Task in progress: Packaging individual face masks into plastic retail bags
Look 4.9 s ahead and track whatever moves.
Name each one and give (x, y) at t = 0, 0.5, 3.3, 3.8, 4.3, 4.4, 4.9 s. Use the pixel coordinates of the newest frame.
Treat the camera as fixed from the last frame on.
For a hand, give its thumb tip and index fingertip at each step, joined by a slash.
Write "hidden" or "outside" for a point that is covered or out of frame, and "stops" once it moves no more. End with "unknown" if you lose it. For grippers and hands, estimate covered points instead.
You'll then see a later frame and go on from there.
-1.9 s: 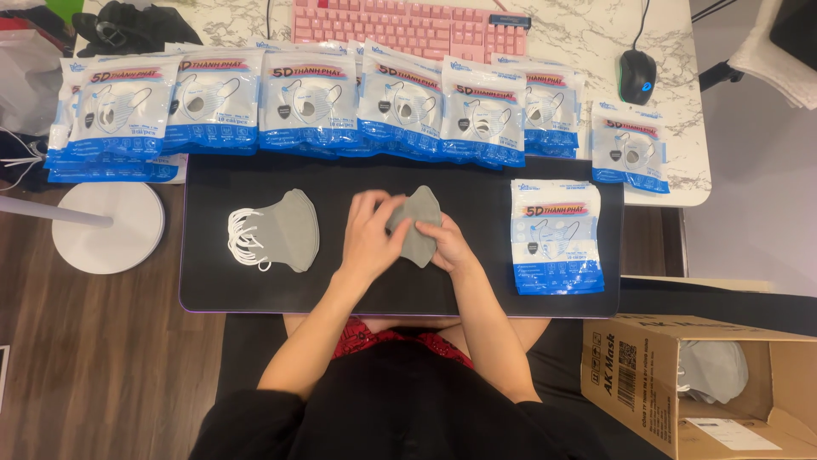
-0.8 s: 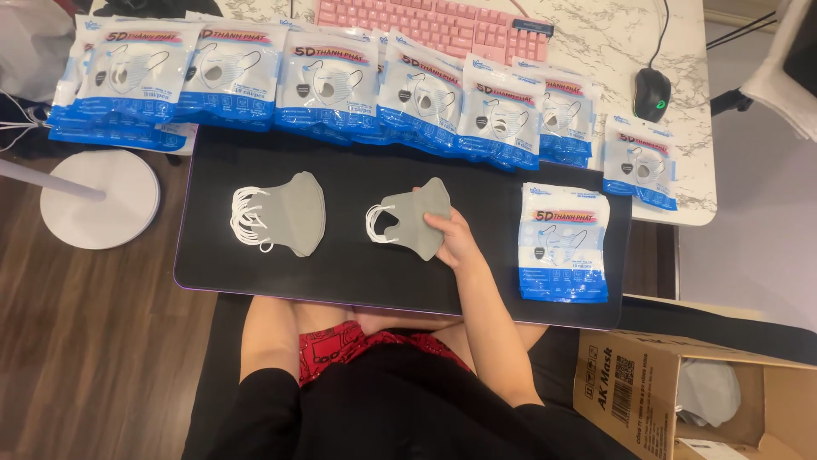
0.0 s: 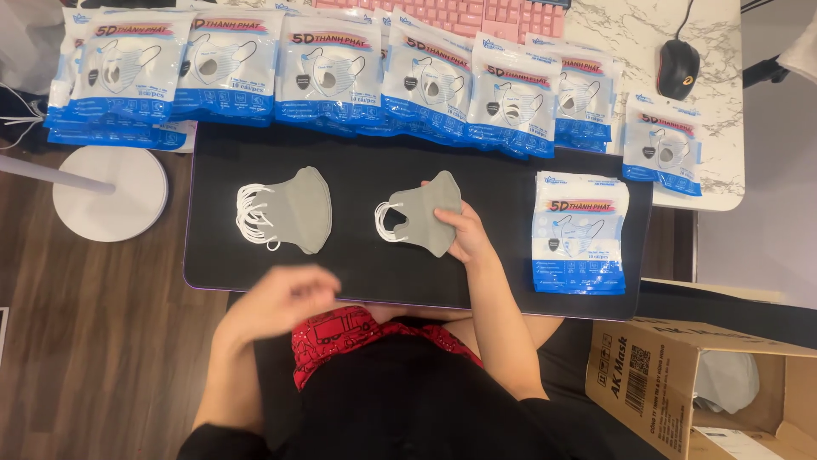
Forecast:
left hand: (332, 298)/(339, 291) (320, 202)/(293, 170) unknown

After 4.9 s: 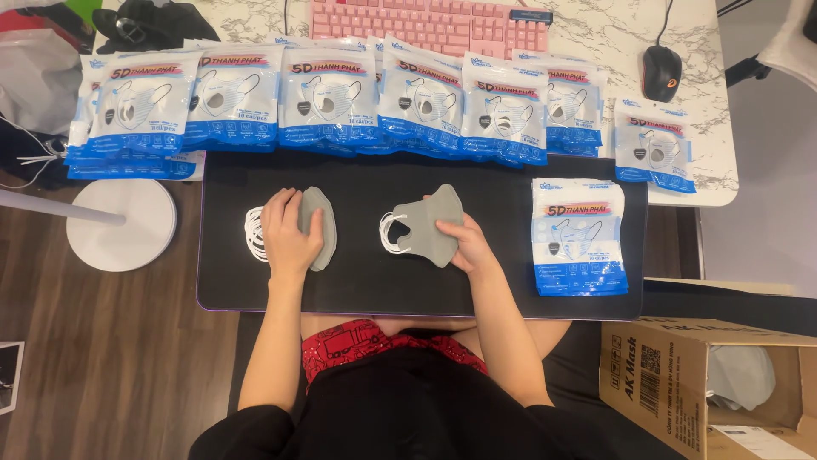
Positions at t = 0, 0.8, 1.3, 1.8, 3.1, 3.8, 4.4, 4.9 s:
gray face mask: (314, 227) (313, 231) (435, 227) (440, 224) hidden hidden hidden hidden
left hand: (318, 207)/(301, 196) (303, 211)/(300, 215) (428, 211)/(424, 196) (437, 205)/(431, 195) (442, 218)/(451, 198) (377, 193)/(385, 168) (304, 213)/(296, 196) (302, 211)/(293, 208)

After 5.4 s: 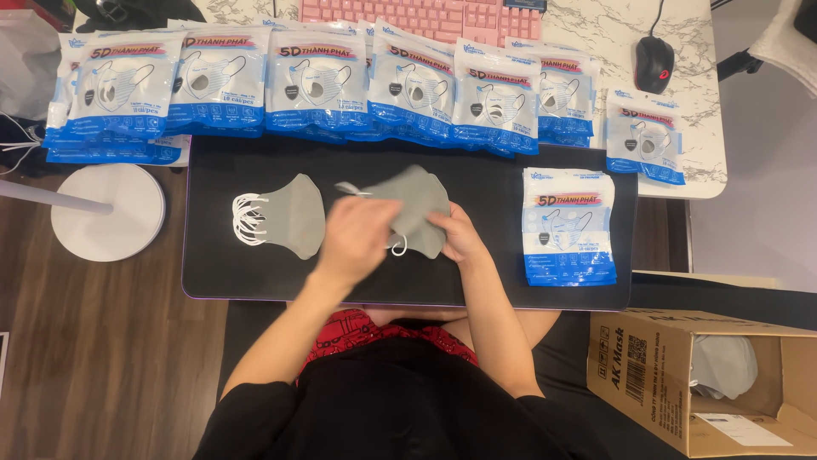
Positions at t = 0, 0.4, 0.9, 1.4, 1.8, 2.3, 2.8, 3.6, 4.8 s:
gray face mask: (411, 198) (422, 210) (423, 212) (421, 212) hidden hidden hidden hidden hidden
left hand: (381, 217)/(395, 212) (421, 240)/(424, 235) (433, 253)/(430, 238) (433, 257)/(433, 233) (434, 202)/(432, 176) (430, 198)/(440, 169) (469, 195)/(443, 181) (404, 246)/(410, 204) (287, 209)/(291, 197)
right hand: (424, 212)/(419, 203) (424, 209)/(420, 200) (451, 183)/(422, 186) (446, 182)/(423, 190) (457, 181)/(425, 183) (433, 211)/(423, 192) (425, 208)/(421, 193) (425, 214)/(424, 194) (424, 207)/(422, 197)

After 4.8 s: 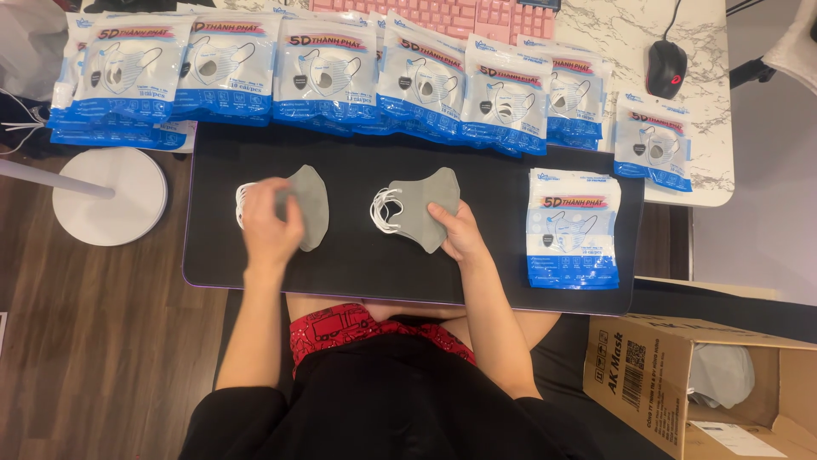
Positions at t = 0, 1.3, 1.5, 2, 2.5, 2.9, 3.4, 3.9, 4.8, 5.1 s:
stack of gray face masks: (424, 210) (432, 230) (426, 215) (426, 209) (425, 210) (426, 209) (422, 207) (422, 205) (423, 212) (424, 212)
gray face mask: (304, 208) (428, 198) (427, 204) (426, 208) (425, 208) hidden hidden hidden hidden hidden
left hand: (290, 199)/(294, 188) (423, 221)/(425, 219) (425, 237)/(423, 236) (424, 239)/(420, 237) (431, 252)/(425, 237) (436, 258)/(435, 232) (437, 250)/(435, 239) (437, 247)/(438, 243) (408, 246)/(423, 203) (412, 245)/(423, 202)
right hand: (429, 202)/(427, 193) (423, 209)/(425, 204) (425, 210)/(428, 206) (454, 183)/(428, 181) (458, 185)/(428, 182) (438, 191)/(431, 199) (437, 190)/(432, 197) (434, 192)/(432, 197) (427, 204)/(427, 198) (427, 204)/(426, 198)

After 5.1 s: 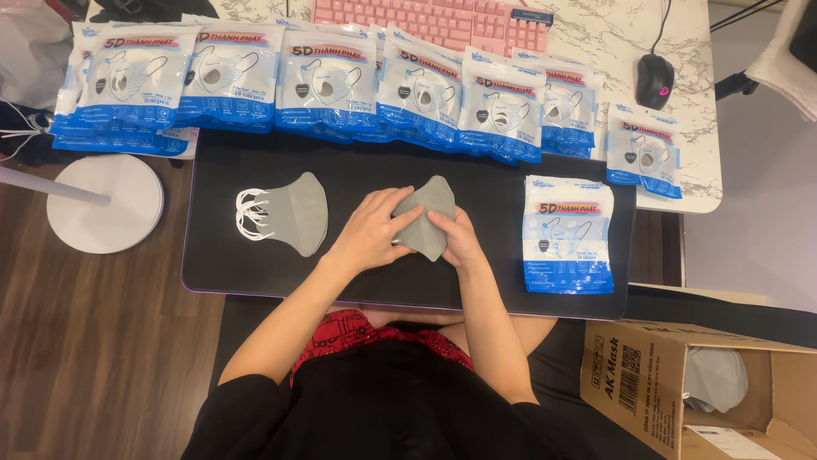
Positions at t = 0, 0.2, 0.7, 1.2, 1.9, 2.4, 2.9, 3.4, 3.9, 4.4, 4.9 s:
gray face mask: (297, 213) (297, 213) (297, 213) (301, 211) (429, 218) (437, 216) hidden hidden hidden hidden hidden
left hand: (411, 251)/(422, 208) (412, 256)/(420, 206) (291, 192)/(288, 170) (289, 189)/(279, 192) (419, 200)/(420, 188) (428, 197)/(423, 189) (445, 197)/(450, 173) (443, 193)/(449, 182) (535, 237)/(533, 223) (542, 238)/(533, 221) (535, 223)/(527, 215)

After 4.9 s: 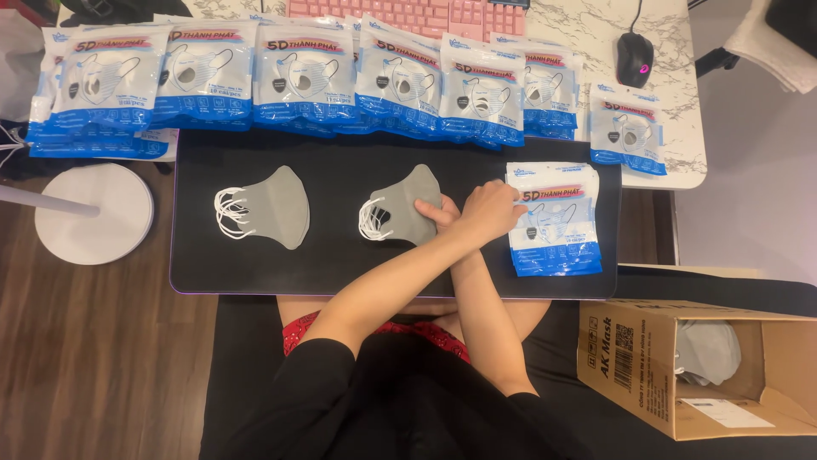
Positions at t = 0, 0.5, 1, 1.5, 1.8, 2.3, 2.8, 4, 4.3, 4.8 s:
stack of gray face masks: (408, 207) (408, 206) (409, 205) (405, 199) (435, 203) (425, 235) (426, 240) (426, 263) (431, 247) (428, 256)
blue and white plastic mask bag: (554, 218) (554, 218) (555, 215) (529, 193) (384, 222) (371, 218) (371, 216) (370, 227) (373, 233) (376, 240)
left hand: (522, 207)/(513, 199) (530, 202)/(512, 197) (517, 196)/(513, 181) (486, 171)/(492, 170) (391, 182)/(399, 187) (417, 236)/(410, 197) (399, 244)/(413, 214) (416, 253)/(412, 234) (416, 259)/(419, 227) (406, 254)/(430, 218)
right hand: (411, 198)/(417, 201) (413, 198)/(417, 199) (417, 199)/(419, 198) (409, 207)/(411, 205) (405, 213)/(405, 209) (407, 219)/(409, 227) (413, 237)/(413, 240) (430, 265)/(432, 245) (419, 252)/(436, 240) (418, 259)/(428, 257)

